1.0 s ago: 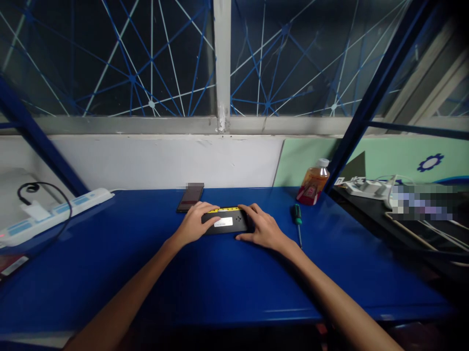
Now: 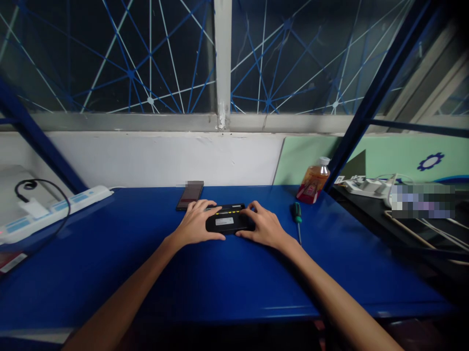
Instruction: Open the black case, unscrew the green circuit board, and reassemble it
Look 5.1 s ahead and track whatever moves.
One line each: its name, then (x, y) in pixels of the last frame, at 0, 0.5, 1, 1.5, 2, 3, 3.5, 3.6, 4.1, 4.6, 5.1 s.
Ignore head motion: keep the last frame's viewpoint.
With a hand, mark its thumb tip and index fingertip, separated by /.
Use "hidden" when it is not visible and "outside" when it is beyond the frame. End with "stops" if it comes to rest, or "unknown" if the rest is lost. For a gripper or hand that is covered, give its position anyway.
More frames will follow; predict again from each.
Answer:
left hand: (223, 238)/(222, 209) (219, 239)/(219, 216) (207, 246)/(216, 218) (206, 245)/(210, 221) (210, 240)/(212, 219) (210, 238)/(212, 218) (208, 239)/(210, 218) (207, 238)/(209, 218) (209, 236)/(211, 217) (212, 235)/(212, 217) (213, 236)/(214, 218)
right hand: (239, 232)/(242, 214) (239, 234)/(242, 212) (239, 245)/(241, 215) (241, 244)/(245, 217) (243, 239)/(247, 214) (241, 238)/(245, 214) (241, 236)/(245, 213) (241, 235)/(245, 213) (242, 235)/(245, 212) (242, 233)/(245, 211) (244, 232)/(244, 209)

